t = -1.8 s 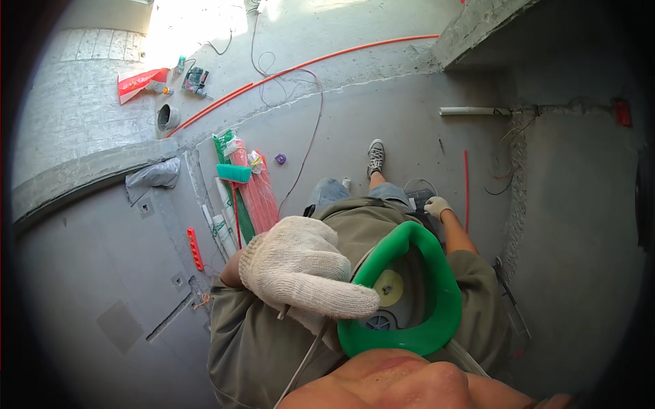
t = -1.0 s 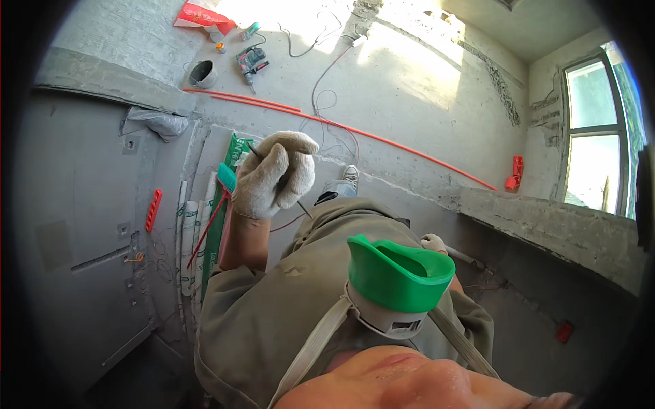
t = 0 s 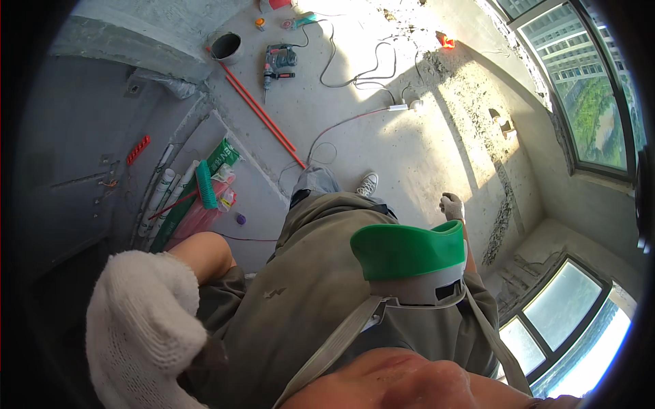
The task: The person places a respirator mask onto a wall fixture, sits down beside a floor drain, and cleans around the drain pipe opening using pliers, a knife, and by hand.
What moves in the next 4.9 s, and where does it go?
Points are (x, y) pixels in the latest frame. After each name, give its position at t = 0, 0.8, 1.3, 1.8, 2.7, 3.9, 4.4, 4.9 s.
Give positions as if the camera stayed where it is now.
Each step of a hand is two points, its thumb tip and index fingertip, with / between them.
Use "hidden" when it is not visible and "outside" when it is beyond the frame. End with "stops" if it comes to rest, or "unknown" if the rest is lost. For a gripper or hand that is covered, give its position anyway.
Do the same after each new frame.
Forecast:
green and grey respirator mask: (411, 262) (411, 262) (411, 262) (411, 262) (411, 262) (411, 262) (411, 262) outside
left hand: (152, 335)/(159, 340) outside outside outside outside outside outside outside
right hand: (441, 196)/(440, 193) (416, 124)/(414, 124) (409, 34)/(409, 36) outside outside outside outside outside

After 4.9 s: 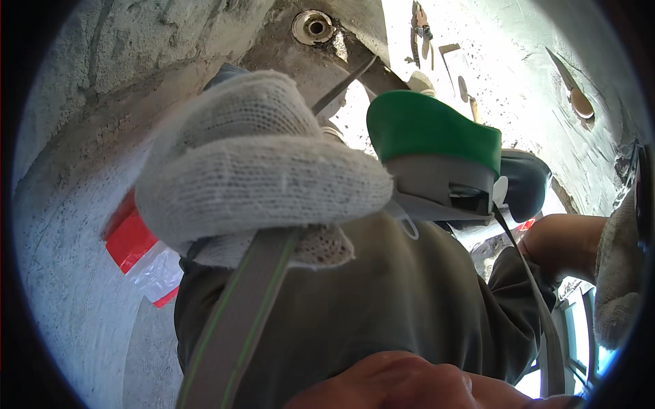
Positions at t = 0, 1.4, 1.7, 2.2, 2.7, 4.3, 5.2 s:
green and grey respirator mask: (435, 153) (297, 101) (397, 93) (499, 205) (513, 198) (627, 210) (615, 198)
thin metal knife blade: (341, 87) hidden hidden hidden (452, 116) hidden hidden
left hand: (240, 181)/(239, 85) (184, 69)/(207, 91) (219, 2)/(259, 39) (384, 249)/(403, 190) (386, 153)/(427, 118) (377, 131)/(396, 109) (383, 134)/(399, 111)

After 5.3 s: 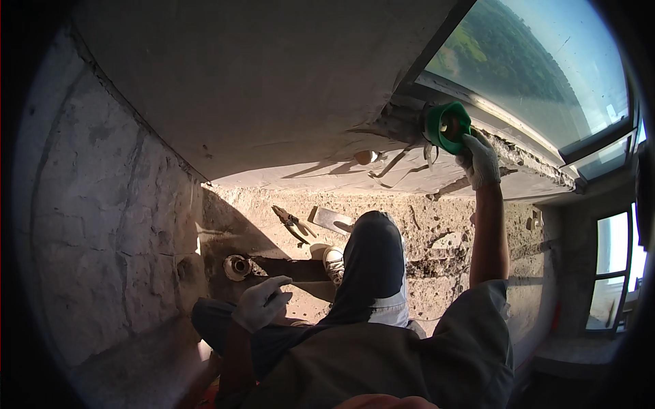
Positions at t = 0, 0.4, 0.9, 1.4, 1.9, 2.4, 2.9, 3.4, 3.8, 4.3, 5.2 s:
green and grey respirator mask: (446, 127) (442, 129) (442, 114) stops
dark-handled pliers: (291, 223) (291, 223) (291, 223) (291, 223) (287, 220) (268, 227) (262, 247) (263, 248) (261, 249) (235, 270) (240, 260)
thin metal knife blade: hidden hidden hidden (226, 261) (234, 273) hidden hidden hidden hidden (229, 268) (231, 273)
left hand: (289, 297)/(289, 283) (289, 302)/(288, 285) (222, 260)/(227, 252) (219, 252)/(220, 252) (228, 270)/(228, 269) (236, 263)/(237, 262) (227, 266)/(227, 265) (230, 264)/(227, 267) (227, 267)/(226, 271) (228, 269)/(229, 272) (226, 273)/(226, 276)
right hand: (466, 132)/(458, 129) (464, 139)/(454, 136) (362, 201)/(356, 189) (303, 240)/(306, 213) (305, 238)/(303, 210) (281, 230)/(283, 226) (277, 249)/(278, 249) (277, 253)/(280, 253) (275, 254)/(278, 253) (256, 269)/(233, 258) (252, 256)/(232, 245)

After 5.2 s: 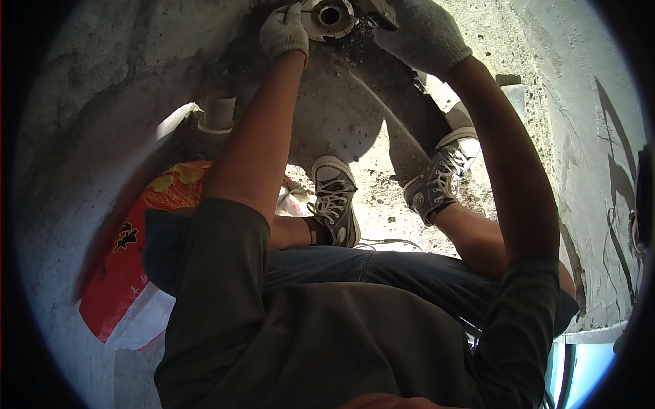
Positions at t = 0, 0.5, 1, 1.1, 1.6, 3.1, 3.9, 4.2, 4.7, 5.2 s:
dark-handled pliers: (377, 12) (392, 21) (383, 23) (381, 23) (379, 29) (341, 42) (344, 46) (345, 42) outside (393, 5)
left hand: (297, 6)/(292, 11) (295, 4)/(290, 11) (298, 5)/(293, 11) (297, 5)/(291, 10) (299, 4)/(294, 9) (314, 48)/(291, 47) (311, 50)/(290, 54) (313, 51)/(292, 55) outside (302, 12)/(301, 11)
right hand: (392, 24)/outside (393, 32)/outside (384, 39)/outside (381, 40)/outside (382, 51)/(380, 20) (350, 34)/(352, 39) (344, 43)/(343, 47) (360, 50)/(357, 54) (412, 15)/(390, 12) (406, 3)/outside

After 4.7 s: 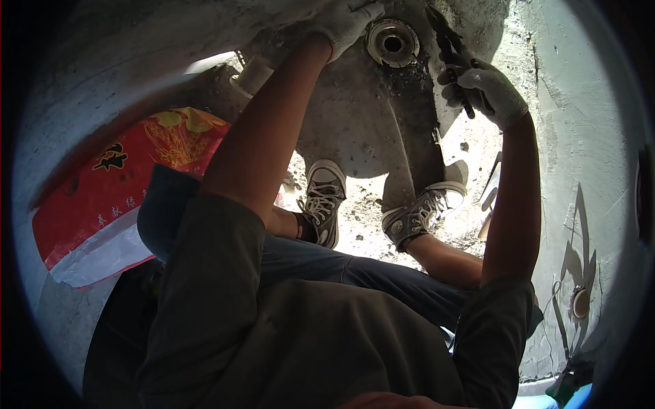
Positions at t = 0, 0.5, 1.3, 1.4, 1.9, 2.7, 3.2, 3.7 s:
dark-handled pliers: (450, 53) (456, 66) (455, 72) (454, 71) (414, 55) (389, 38) (392, 43) (368, 45)
left hand: (379, 4)/(383, 11) (373, 28)/(371, 26) (368, 22)/(365, 25) (368, 29)/(366, 27) (376, 32)/(372, 29) (366, 32)/(360, 35) (371, 36)/(367, 35) (364, 43)/(358, 42)
right hand: (465, 80)/(447, 67) (468, 70)/(448, 52) (458, 82)/(445, 74) (457, 80)/(445, 71) (424, 70)/(409, 22) (402, 50)/(386, 22) (408, 48)/(389, 28) (385, 45)/(365, 25)

